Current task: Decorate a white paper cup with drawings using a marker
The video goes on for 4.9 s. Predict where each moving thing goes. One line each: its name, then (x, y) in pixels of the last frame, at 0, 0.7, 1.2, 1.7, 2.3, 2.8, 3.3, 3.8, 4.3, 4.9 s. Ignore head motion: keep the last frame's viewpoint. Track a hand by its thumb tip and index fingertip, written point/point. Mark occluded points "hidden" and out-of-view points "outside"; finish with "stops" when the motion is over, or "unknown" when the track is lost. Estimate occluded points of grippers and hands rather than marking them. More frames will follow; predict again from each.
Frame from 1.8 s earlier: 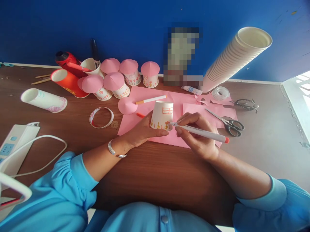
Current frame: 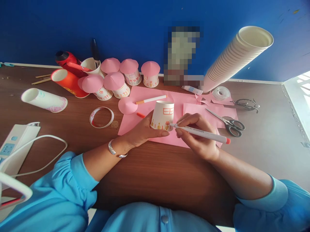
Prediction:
white marker with red end: (201, 133) (205, 127) (208, 126) (205, 130) stops
left hand: (171, 134)/(169, 119) (166, 130)/(168, 116) (164, 127)/(169, 114) (166, 129)/(169, 117) (165, 129)/(169, 119) stops
right hand: (177, 128)/(182, 130) (181, 122)/(188, 125) (183, 123)/(189, 126) (180, 125)/(184, 128) stops

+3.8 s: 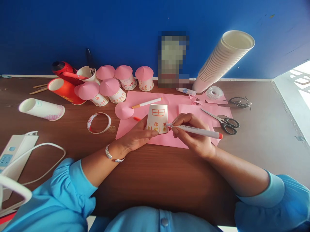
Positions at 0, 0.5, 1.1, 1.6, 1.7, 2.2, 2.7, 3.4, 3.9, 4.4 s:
white marker with red end: (195, 130) (195, 130) (196, 130) (196, 130) (196, 130) (196, 130) (196, 130) (195, 130) (204, 123) (186, 127)
right hand: (171, 127)/(175, 130) (171, 127)/(175, 130) (173, 127)/(176, 129) (173, 127)/(176, 130) (173, 127)/(176, 130) (172, 127)/(176, 129) (172, 127)/(175, 130) (172, 128)/(175, 130) (190, 113)/(189, 108) (164, 142)/(174, 111)

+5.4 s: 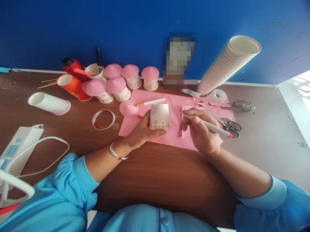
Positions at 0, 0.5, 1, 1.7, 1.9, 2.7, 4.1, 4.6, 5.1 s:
white marker with red end: (207, 125) (200, 128) (198, 133) (196, 133) (195, 133) (196, 132) (197, 131) (196, 132) (201, 129)
left hand: (167, 131)/(163, 115) (171, 135)/(164, 117) stops
right hand: (193, 117)/(184, 114) (181, 125)/(184, 128) (178, 131)/(181, 134) (176, 130)/(179, 133) (176, 130)/(179, 133) (175, 129)/(178, 131) (176, 127)/(180, 131) (175, 129)/(179, 131) (180, 126)/(183, 129)

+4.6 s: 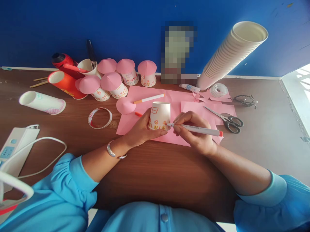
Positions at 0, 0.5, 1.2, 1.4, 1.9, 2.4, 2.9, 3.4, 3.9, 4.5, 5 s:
white marker with red end: (196, 129) (201, 126) (198, 127) (198, 127) (195, 122) (186, 128) (199, 138) (195, 139) (192, 138) stops
left hand: (169, 132)/(163, 115) (169, 133)/(163, 116) (169, 132)/(163, 116) (169, 132)/(163, 115) (164, 129)/(162, 110) (167, 134)/(164, 114) (169, 131)/(162, 112) stops
right hand: (174, 126)/(177, 128) (178, 124)/(182, 127) (177, 123)/(180, 127) (178, 124)/(180, 127) (174, 121)/(178, 111) (166, 130)/(169, 121) (181, 133)/(173, 124) (174, 133)/(176, 134) (174, 133)/(175, 134) stops

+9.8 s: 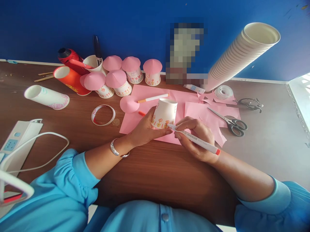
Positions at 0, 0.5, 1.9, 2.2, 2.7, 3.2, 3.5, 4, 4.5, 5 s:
white marker with red end: (194, 139) (198, 137) hidden (202, 136) (197, 139) (196, 138) (196, 137) (196, 137) (196, 136) (198, 136)

